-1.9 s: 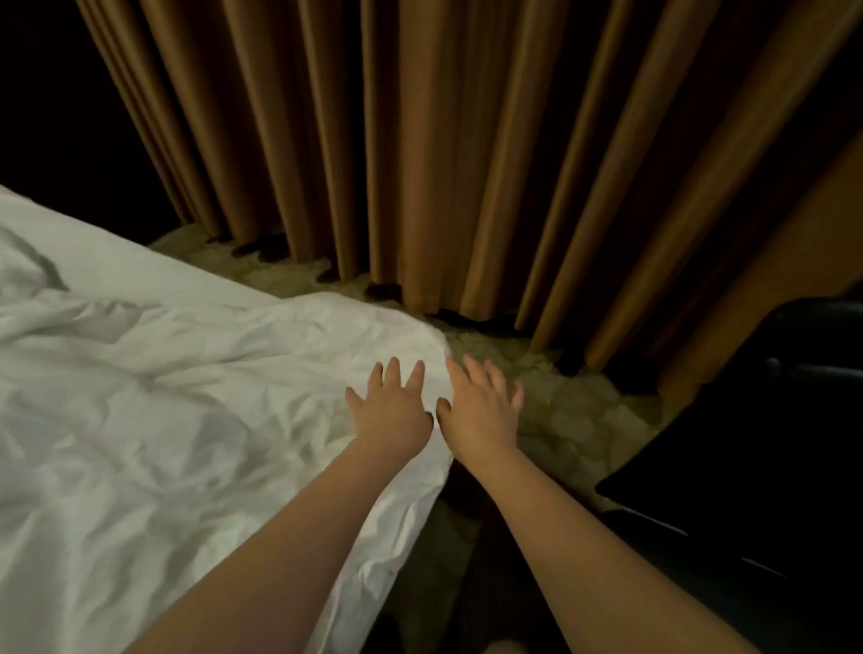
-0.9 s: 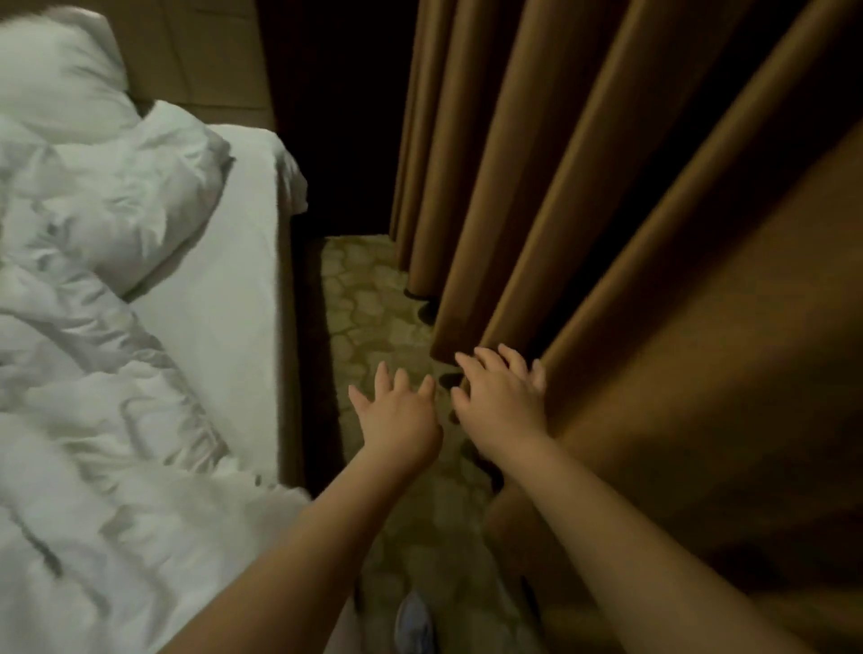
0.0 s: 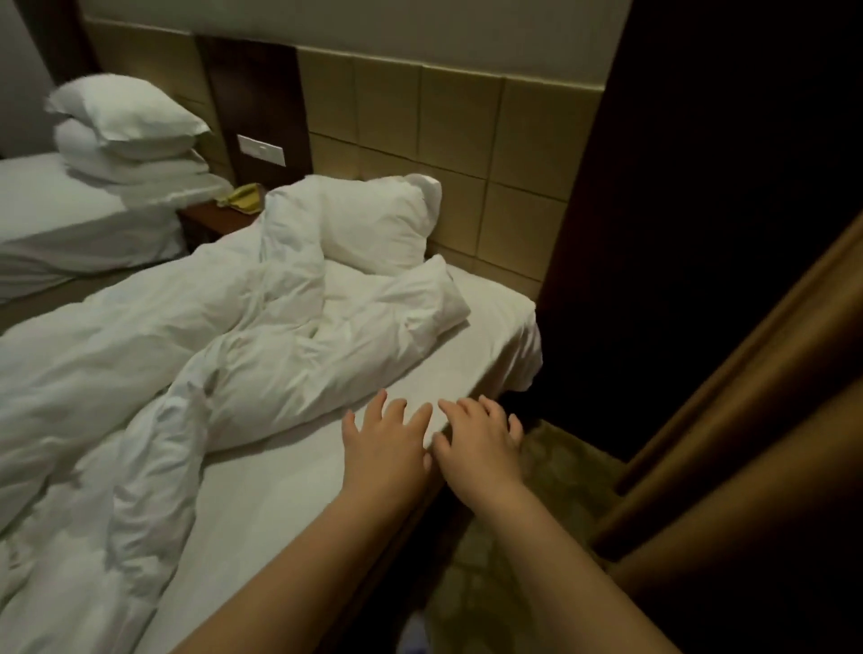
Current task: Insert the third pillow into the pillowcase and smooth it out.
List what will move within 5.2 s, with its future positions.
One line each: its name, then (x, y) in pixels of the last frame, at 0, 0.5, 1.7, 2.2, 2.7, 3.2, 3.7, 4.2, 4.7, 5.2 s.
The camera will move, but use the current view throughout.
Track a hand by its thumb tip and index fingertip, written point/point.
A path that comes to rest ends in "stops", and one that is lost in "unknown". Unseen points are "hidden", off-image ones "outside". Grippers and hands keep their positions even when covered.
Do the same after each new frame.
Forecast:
white duvet: (175, 371) (175, 371) (320, 296) (413, 242) (482, 248) (493, 250) (475, 254) (467, 254) (467, 239) (496, 230)
left hand: (431, 436)/(431, 389) (477, 277)/(477, 249) (413, 316)/(405, 318) (491, 252)/(485, 250) (559, 266)/(550, 264) (586, 269)/(553, 242) (531, 252)/(522, 259) (560, 250)/(537, 269) (536, 191)/(537, 201) (563, 215)/(555, 224)
right hand: (436, 423)/(439, 392) (491, 279)/(495, 260) (423, 308)/(419, 310) (499, 242)/(491, 247) (568, 251)/(557, 255) (594, 288)/(587, 284) (575, 254)/(567, 234) (526, 233)/(522, 255) (584, 187)/(578, 193) (567, 210)/(551, 185)

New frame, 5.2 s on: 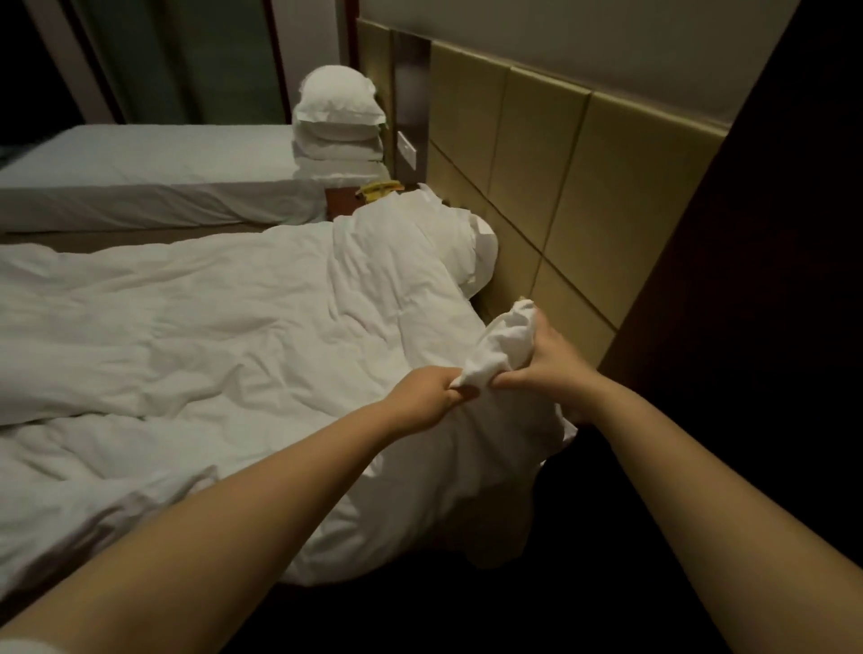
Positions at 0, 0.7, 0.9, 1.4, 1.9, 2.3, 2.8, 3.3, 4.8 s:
white duvet: (243, 364) (206, 371) (192, 375) (141, 415) (198, 428) (227, 433) (198, 436) (109, 356) (162, 360)
left hand: (478, 385)/(475, 389) (409, 417)/(413, 422) (418, 411)/(425, 397) (354, 393)/(365, 385) (451, 451)/(449, 455) (521, 477)/(521, 484) (449, 441)/(450, 446) (317, 349)/(324, 347) (297, 164)/(274, 131)
right hand: (488, 379)/(505, 314) (466, 379)/(480, 329) (469, 435)/(481, 400) (418, 467)/(430, 405) (552, 520)/(554, 507) (611, 536)/(621, 516) (569, 507)/(568, 469) (431, 299)/(436, 315) (313, 151)/(314, 123)

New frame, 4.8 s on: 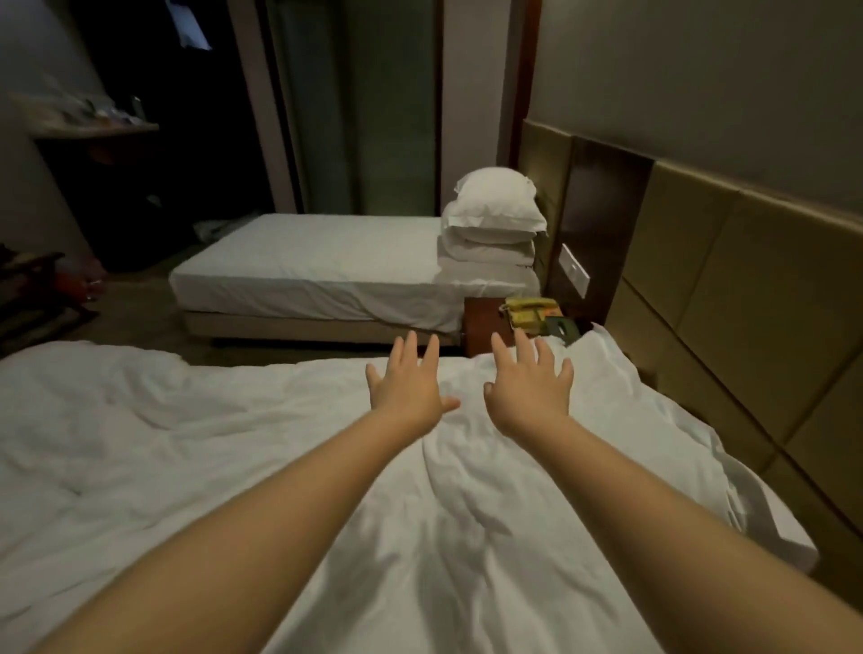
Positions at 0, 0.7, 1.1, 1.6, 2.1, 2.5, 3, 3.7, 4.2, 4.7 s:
white duvet: (391, 485) (391, 485) (391, 485) (391, 485) (391, 485) (391, 485) (391, 485) outside outside outside
left hand: (458, 392)/(431, 330) outside unknown
right hand: (489, 377)/(498, 326) outside unknown

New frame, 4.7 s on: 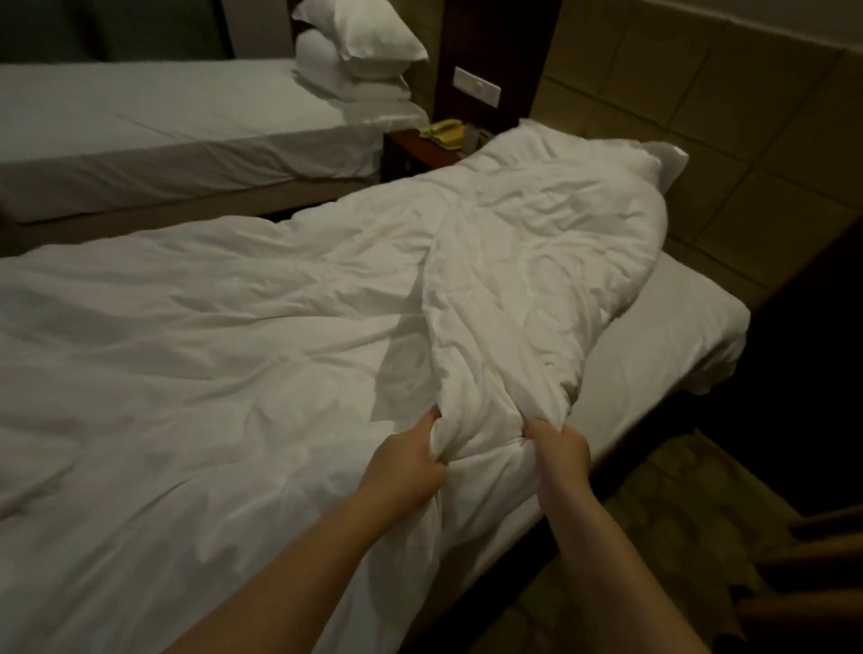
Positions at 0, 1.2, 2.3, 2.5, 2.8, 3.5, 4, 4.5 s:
white duvet: (391, 317) (417, 407) (279, 451) (260, 487) (171, 637) outside outside outside
left hand: (441, 457)/(444, 388) (489, 579)/(485, 495) outside outside/(324, 633) outside outside outside outside
right hand: (529, 424)/(526, 424) outside/(484, 571) outside/(352, 618) outside outside outside outside outside

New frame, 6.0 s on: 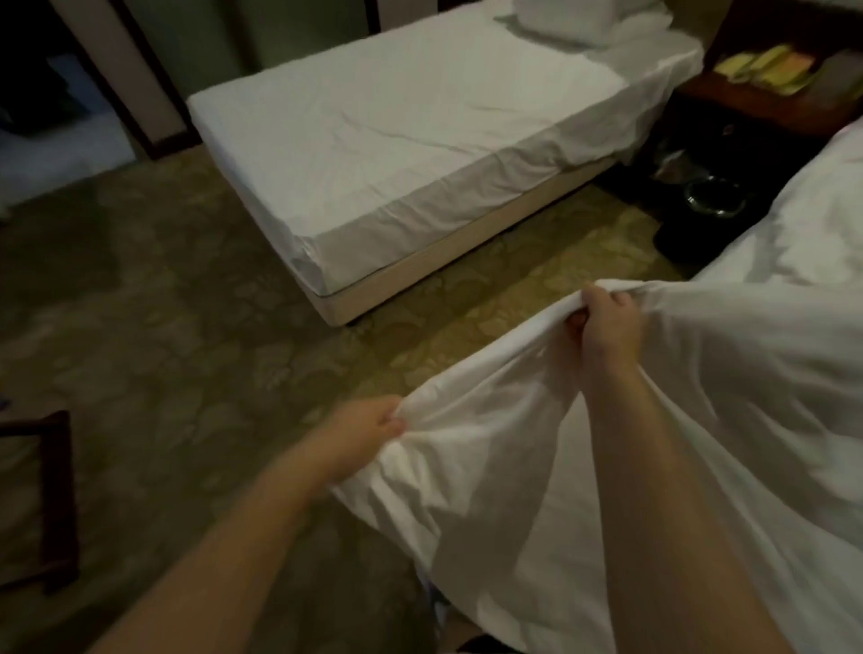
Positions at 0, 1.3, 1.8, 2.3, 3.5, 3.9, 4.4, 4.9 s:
white duvet: (674, 432) outside outside outside outside outside outside outside
left hand: (406, 419)/(422, 421) (547, 21)/(566, 12) (771, 45)/(799, 45) outside outside outside outside outside
right hand: (588, 290)/(577, 293) (575, 45)/(580, 52) (781, 97)/(788, 104) outside outside outside outside outside

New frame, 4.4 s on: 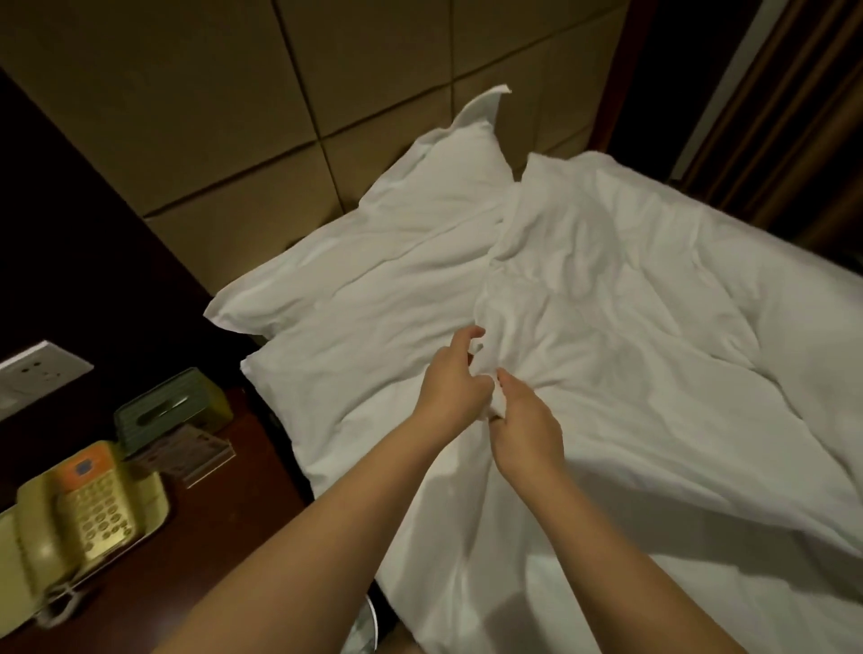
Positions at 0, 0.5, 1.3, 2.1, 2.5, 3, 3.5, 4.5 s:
white duvet: (593, 391) (617, 400) (521, 344) (532, 357) (575, 364) (495, 381) (587, 476) (557, 436)
left hand: (481, 377)/(482, 324) (472, 320)/(510, 292) (264, 356)/(237, 358) (272, 383)/(274, 371) (271, 356)/(271, 340) (8, 180)/(51, 189) (105, 366)/(123, 385) (166, 383)/(181, 398)
right hand: (503, 404)/(501, 360) (580, 386)/(570, 379) (282, 369)/(290, 379) (268, 345)/(272, 345) (318, 316)/(317, 309) unknown

